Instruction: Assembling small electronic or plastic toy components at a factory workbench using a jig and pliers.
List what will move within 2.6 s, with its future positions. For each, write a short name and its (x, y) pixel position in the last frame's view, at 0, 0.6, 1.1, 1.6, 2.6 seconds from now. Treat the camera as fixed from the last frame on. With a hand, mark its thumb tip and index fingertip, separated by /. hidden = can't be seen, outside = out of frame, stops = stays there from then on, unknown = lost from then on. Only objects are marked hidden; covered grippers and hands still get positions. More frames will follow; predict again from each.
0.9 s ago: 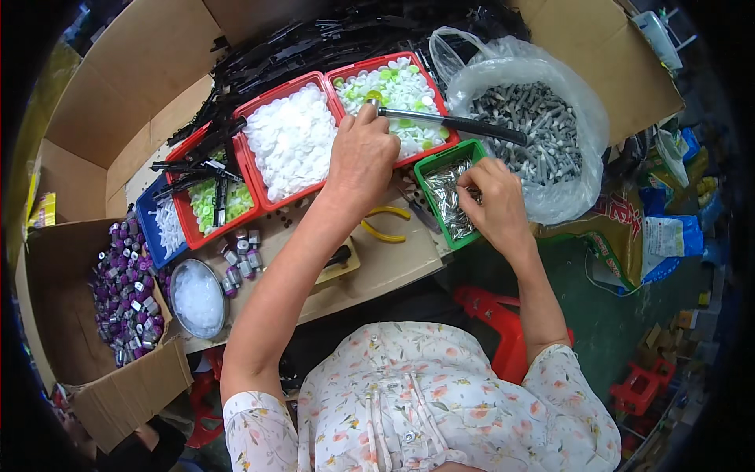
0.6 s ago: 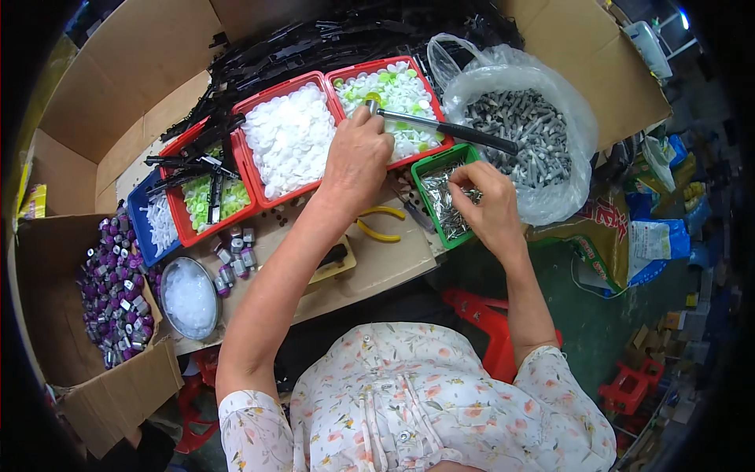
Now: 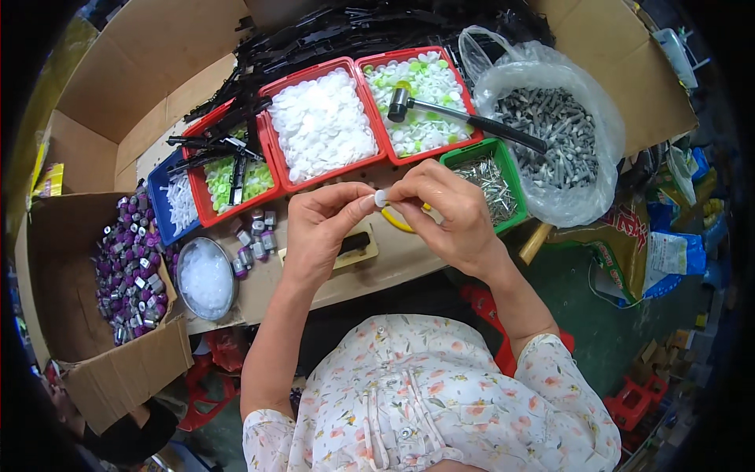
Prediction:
small white plastic wheel: (381, 198) (373, 214) (374, 231) (353, 243) (331, 251)
left hand: (372, 199)/(378, 193) (362, 220)/(363, 212) (364, 233)/(366, 221) (362, 259)/(353, 232) (332, 268)/(311, 238)
right hand: (404, 203)/(397, 192) (391, 221)/(383, 209) (379, 234)/(374, 225) (371, 247)/(365, 241) (346, 254)/(341, 247)

